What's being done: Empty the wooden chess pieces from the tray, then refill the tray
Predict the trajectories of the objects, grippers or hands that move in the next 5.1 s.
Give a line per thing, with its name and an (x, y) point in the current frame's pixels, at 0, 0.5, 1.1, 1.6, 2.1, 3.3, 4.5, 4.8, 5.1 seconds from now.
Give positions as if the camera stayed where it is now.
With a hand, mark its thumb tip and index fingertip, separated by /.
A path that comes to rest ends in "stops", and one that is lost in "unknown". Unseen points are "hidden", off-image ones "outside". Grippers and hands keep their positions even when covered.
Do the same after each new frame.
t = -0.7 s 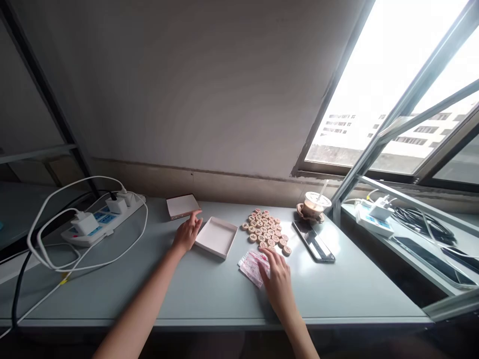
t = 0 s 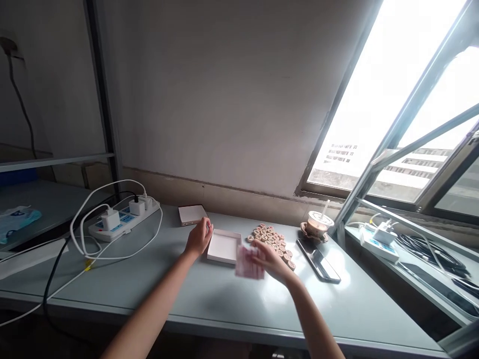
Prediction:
shallow white cardboard tray: (225, 247) (223, 246) (224, 247) (227, 244) (227, 250) (229, 254) stops
folded red-printed chessboard sheet: (249, 262) (221, 243) (224, 242) (230, 244) (234, 256) stops
round wooden chess piece: hidden hidden hidden (251, 235) (229, 236) (221, 238) stops
round wooden chess piece: hidden hidden hidden hidden hidden (253, 239) (228, 242) stops
round wooden chess piece: hidden hidden hidden hidden hidden hidden (256, 238) (248, 232) (235, 241)
left hand: (211, 223)/(211, 223) (216, 230)/(216, 230) (218, 236)/(223, 233) (223, 242)/(226, 241) (220, 238)/(222, 224) (223, 240)/(227, 234) (225, 239)/(224, 234) stops
right hand: (247, 251)/(247, 252) (227, 239)/(226, 234) (229, 236)/(227, 231) (251, 236)/(249, 236) (230, 238)/(229, 236) (255, 249)/(253, 243) (254, 241)/(255, 238) (246, 236)/(247, 234) (238, 244)/(237, 242)

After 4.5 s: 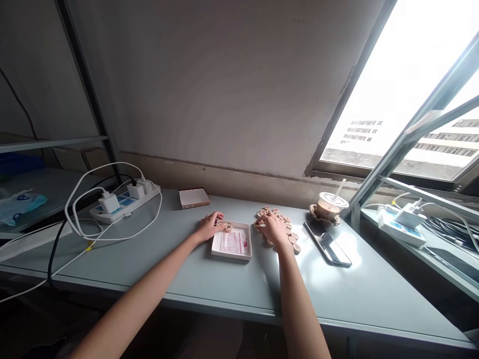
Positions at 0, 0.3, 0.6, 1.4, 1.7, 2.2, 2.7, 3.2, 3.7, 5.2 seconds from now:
round wooden chess piece: (260, 223) (250, 217) (236, 227) stops
round wooden chess piece: hidden hidden hidden (261, 223) (253, 225) (245, 227) stops
right hand: (258, 226)/(259, 223) (248, 222)/(250, 219) (239, 230)/(238, 227) (261, 224)/(260, 221) (254, 222)/(255, 219) (244, 231)/(243, 226) (246, 226)/(247, 224) (258, 220)/(258, 214) (229, 226)/(229, 224) (235, 233)/(234, 232)

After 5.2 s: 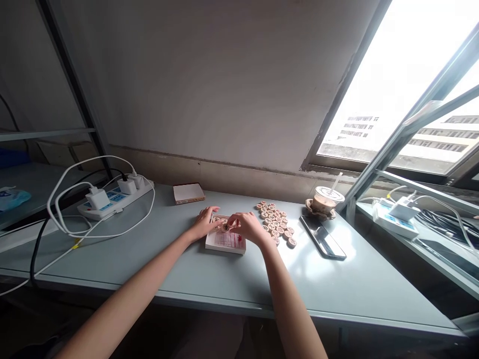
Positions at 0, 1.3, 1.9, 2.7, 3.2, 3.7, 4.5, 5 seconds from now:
round wooden chess piece: hidden hidden hidden (252, 224) (241, 228) stops
round wooden chess piece: hidden hidden hidden hidden hidden hidden (250, 221) (217, 239)
left hand: (222, 220)/(220, 210) (221, 224)/(224, 216) (224, 217)/(226, 213) (233, 220)/(232, 215) (229, 221)/(232, 213) (227, 220)/(232, 213) (227, 214)/(229, 215) (227, 215)/(227, 215)
right hand: (231, 228)/(229, 226) (235, 232)/(233, 228) (252, 222)/(253, 225) (248, 222)/(249, 221) (240, 226)/(240, 222) (253, 216)/(251, 219) (252, 220)/(254, 219) (234, 234)/(233, 235)

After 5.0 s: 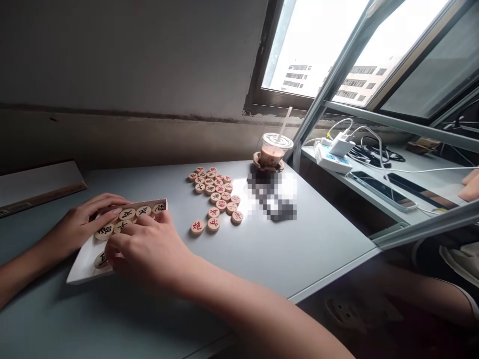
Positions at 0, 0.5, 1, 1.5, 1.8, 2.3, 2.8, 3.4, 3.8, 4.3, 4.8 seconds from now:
round wooden chess piece: (103, 260) (101, 250) (95, 246) stops
round wooden chess piece: hidden hidden (212, 198) (128, 230) (109, 249) (97, 248) stops
round wooden chess piece: hidden hidden hidden hidden hidden (198, 196) (159, 209) (87, 256) (69, 256) stops
round wooden chess piece: hidden hidden hidden hidden hidden hidden hidden hidden hidden (187, 199) (113, 248)
left hand: (121, 209)/(129, 207) (122, 209)/(130, 207) (119, 235)/(133, 202) (115, 238)/(136, 203) (117, 231)/(136, 203) (113, 239)/(135, 204) (106, 243)/(130, 205) (106, 244)/(128, 205) (126, 222)/(133, 204) (131, 229)/(133, 206) (132, 229)/(133, 206)
right hand: (111, 255)/(119, 251) (96, 273)/(103, 247) (213, 193)/(215, 193) (123, 236)/(131, 229) (120, 248)/(123, 247) (205, 192)/(204, 185) (178, 201)/(180, 200) (133, 240)/(134, 241) (155, 211)/(158, 214) (194, 196)/(195, 197) (140, 238)/(149, 236)

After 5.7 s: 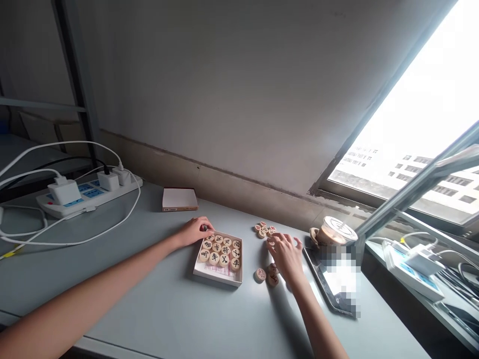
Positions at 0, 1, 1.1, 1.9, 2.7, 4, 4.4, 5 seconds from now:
round wooden chess piece: (269, 244) (202, 257) stops
round wooden chess piece: hidden hidden hidden (247, 239) (213, 260) stops
right hand: (273, 244)/(269, 241) (208, 257)/(210, 263) (214, 250)/(215, 256) (246, 240)/(248, 239) (235, 242)/(234, 247) (225, 261)/(230, 261) (228, 259)/(223, 253) (229, 255)/(235, 269)

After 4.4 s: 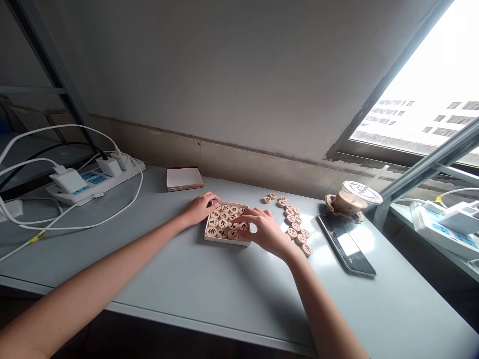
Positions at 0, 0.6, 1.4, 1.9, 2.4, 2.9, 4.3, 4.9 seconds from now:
round wooden chess piece: hidden hidden (263, 216) (243, 235) stops
round wooden chess piece: hidden hidden (272, 242) (272, 242) (272, 242) (256, 212) (218, 204) (217, 205)
right hand: (236, 231)/(231, 226) (238, 228)/(245, 240) (263, 215)/(263, 214) (246, 237)/(241, 231) (258, 236)/(256, 227) (250, 216)/(249, 215) (237, 203)/(237, 201) (262, 199)/(269, 184)

